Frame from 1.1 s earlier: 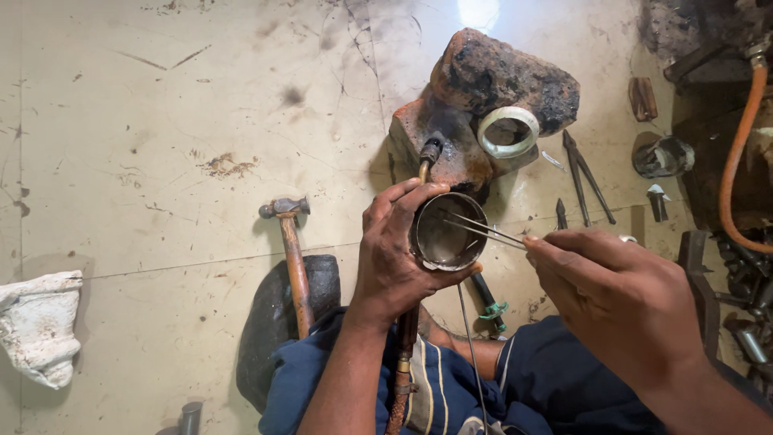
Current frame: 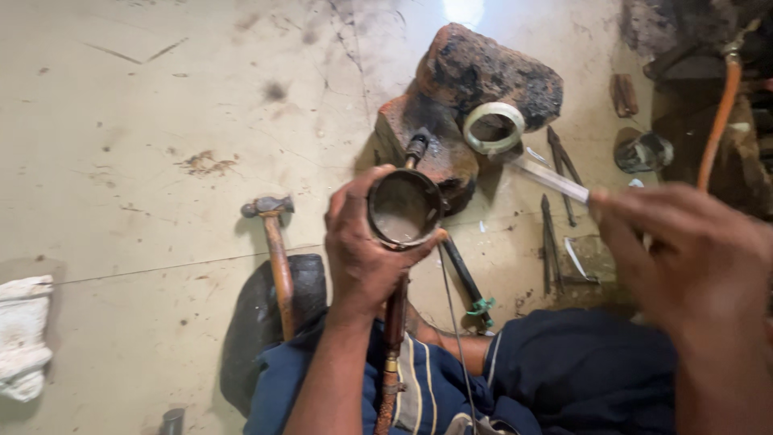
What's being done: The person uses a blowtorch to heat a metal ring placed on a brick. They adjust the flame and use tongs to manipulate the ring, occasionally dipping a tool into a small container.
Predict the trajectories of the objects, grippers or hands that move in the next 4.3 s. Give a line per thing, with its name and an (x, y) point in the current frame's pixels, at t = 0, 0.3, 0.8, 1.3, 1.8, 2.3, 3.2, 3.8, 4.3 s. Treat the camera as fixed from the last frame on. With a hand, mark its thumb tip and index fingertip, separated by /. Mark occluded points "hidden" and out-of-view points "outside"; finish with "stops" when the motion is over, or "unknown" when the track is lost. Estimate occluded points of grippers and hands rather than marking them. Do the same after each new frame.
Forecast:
small round steel cup: (405, 209) (397, 208) (401, 210) (414, 220) (406, 204) (426, 219) stops
long metal tweezers: (559, 182) (521, 155) (514, 157) (573, 192) (522, 220) (465, 226) (482, 217) (482, 228) (489, 233)
left hand: (447, 239)/(388, 173) (440, 233)/(380, 169) (444, 238)/(385, 172) (455, 245)/(393, 176) (437, 231)/(380, 166) (459, 251)/(405, 180) stops
right hand: (587, 214)/(592, 201) (549, 168)/(543, 162) (541, 172)/(538, 163) (609, 215)/(620, 193) (572, 250)/(574, 226) (500, 256)/(494, 240) (521, 255)/(507, 230) (530, 268)/(514, 242) (535, 279)/(517, 247)

